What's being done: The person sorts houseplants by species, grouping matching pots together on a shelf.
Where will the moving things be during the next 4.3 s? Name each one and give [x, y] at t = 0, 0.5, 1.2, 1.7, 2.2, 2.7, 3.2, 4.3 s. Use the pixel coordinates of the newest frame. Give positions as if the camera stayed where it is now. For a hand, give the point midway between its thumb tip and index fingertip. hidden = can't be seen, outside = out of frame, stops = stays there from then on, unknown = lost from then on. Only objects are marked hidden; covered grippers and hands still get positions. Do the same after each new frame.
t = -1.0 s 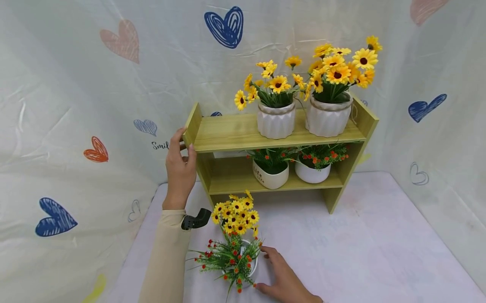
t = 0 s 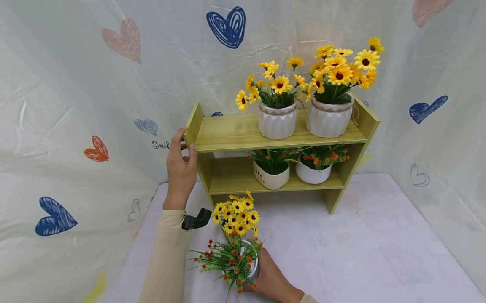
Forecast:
white pot with red-orange flowers: [235, 261] [238, 263] [251, 274] [256, 277] [265, 268] [266, 236] [248, 195] [228, 174]
right hand: [239, 266] [237, 268] [252, 275] [259, 278] [268, 266] [267, 235] [256, 202] [228, 174]

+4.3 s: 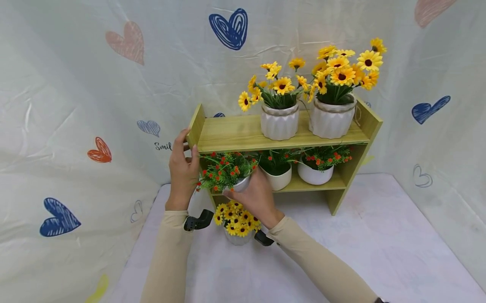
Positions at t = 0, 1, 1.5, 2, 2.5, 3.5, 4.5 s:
right hand: [230, 175] [230, 169] [237, 189] [259, 221] [267, 231] [237, 230] [236, 230]

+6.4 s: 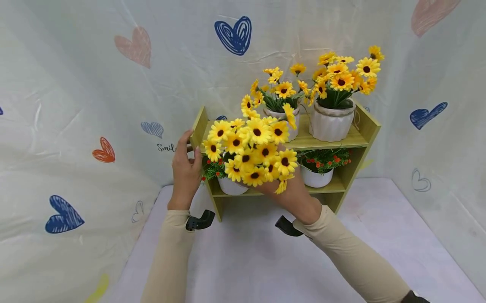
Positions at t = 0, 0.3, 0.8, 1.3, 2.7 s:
white ribbed pot with yellow daisies: [251, 156] [233, 135] [224, 119] [224, 112] [226, 113]
right hand: [245, 165] [227, 143] [215, 126] [215, 128] [288, 204]

